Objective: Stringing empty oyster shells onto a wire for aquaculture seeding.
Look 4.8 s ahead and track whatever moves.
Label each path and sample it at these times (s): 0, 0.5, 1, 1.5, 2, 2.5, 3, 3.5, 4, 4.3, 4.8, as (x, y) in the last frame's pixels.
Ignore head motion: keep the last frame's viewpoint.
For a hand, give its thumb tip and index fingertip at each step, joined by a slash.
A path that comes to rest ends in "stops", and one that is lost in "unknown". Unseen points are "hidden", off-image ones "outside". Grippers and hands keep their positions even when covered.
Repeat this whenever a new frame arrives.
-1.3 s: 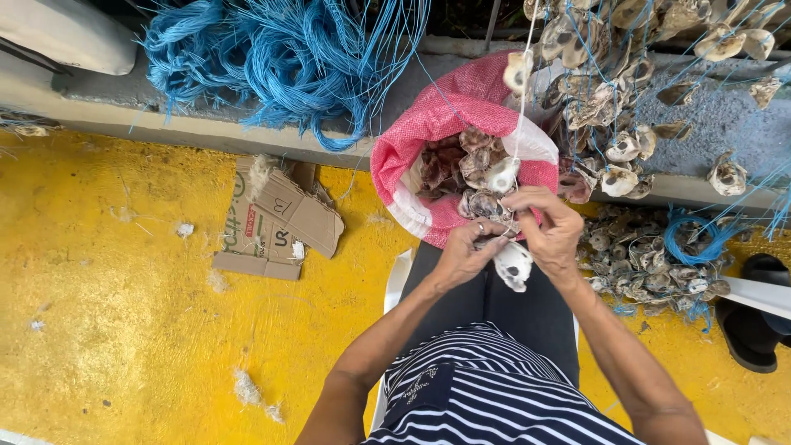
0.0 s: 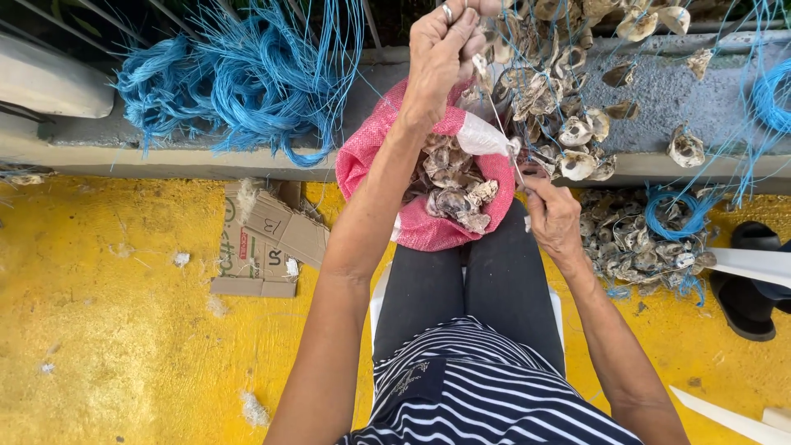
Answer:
white string of oyster shells: (501, 124) (542, 81) (566, 28) (576, 58) stops
single blue string: hidden hidden outside outside outside outside outside (522, 6) (531, 108) (527, 170) (491, 155)
left hand: (473, 10)/(497, 7) (462, 17)/outside (396, 53)/(401, 39) outside outside outside outside (513, 172)/(520, 183) (445, 239)/(445, 248) (409, 239)/(404, 247) (424, 179)/(412, 159)
right hand: (526, 191)/(519, 186) (583, 171)/(574, 163) (609, 167)/(621, 135) (551, 190)/(556, 162) (529, 197)/(522, 173) (504, 186)/(496, 167) (489, 148)/(486, 151) outside (542, 95)/(530, 104) (526, 194)/(516, 200) (485, 242)/(477, 249)

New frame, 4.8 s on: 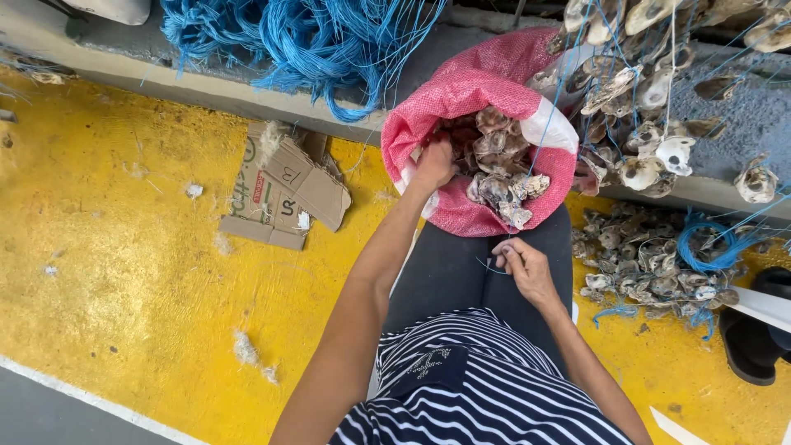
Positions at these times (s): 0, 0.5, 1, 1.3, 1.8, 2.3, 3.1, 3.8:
single blue string: (535, 161) (504, 146) (560, 172) (654, 148) (612, 141) (630, 146) (618, 138) (621, 146)
gray-brown oyster shell: hidden (468, 152) (476, 150) (478, 152) (484, 171) (506, 183) (507, 195) (507, 195)
left hand: (453, 166)/(445, 142) (468, 156)/(478, 143) (464, 132)/(484, 131) (465, 139)/(477, 139) (478, 158)/(490, 152) (518, 171)/(508, 171) (445, 161)/(439, 140) (453, 164)/(470, 140)
right hand: (505, 247)/(495, 251) (510, 246)/(498, 246) (550, 248)/(535, 253) (595, 218)/(578, 213) (557, 196)/(540, 196) (595, 218)/(581, 217) (577, 222)/(562, 223) (573, 215)/(559, 216)

